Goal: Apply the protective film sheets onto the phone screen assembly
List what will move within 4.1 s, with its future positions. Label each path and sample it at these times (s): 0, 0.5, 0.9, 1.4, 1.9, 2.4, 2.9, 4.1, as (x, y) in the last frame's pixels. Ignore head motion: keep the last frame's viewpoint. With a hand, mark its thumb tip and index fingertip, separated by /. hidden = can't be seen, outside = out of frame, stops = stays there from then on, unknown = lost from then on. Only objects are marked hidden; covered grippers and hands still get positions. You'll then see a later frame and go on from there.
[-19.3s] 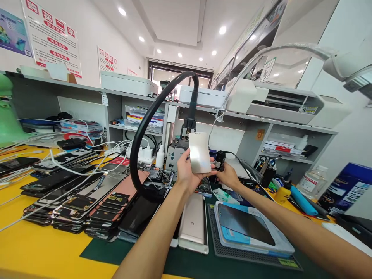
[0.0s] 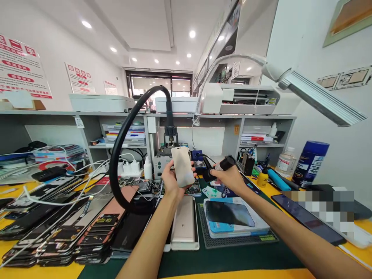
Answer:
dark tinted film sheet: (230, 213) (230, 213) (230, 213) (230, 213) (228, 213) (226, 187) (191, 159) (193, 161)
black UV flashlight: (223, 167) (203, 163) (204, 160) stops
right hand: (210, 168)/(211, 166) (198, 167)/(201, 164) (199, 168)/(201, 167) (229, 206)/(222, 189) (248, 233)/(233, 205) (235, 204)/(233, 188) (189, 174)/(194, 167) (189, 177)/(194, 168)

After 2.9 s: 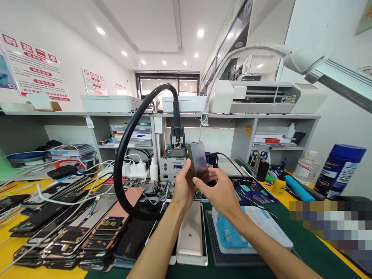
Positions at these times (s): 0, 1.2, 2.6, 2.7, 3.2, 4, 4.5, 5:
dark tinted film sheet: (199, 163) (200, 165) (201, 166) (201, 167) (200, 167) (218, 185) (226, 189) (226, 188)
left hand: (191, 159)/(201, 159) (194, 160)/(206, 162) (204, 162)/(205, 162) (202, 161)/(203, 161) (201, 160)/(203, 157) (218, 171)/(218, 181) (222, 174)/(217, 188) (222, 174)/(216, 189)
right hand: (197, 179)/(202, 171) (197, 182)/(202, 172) (210, 181)/(211, 185) (209, 181)/(212, 186) (210, 181)/(213, 187) (224, 170)/(223, 177) (232, 171)/(235, 182) (233, 175)/(237, 182)

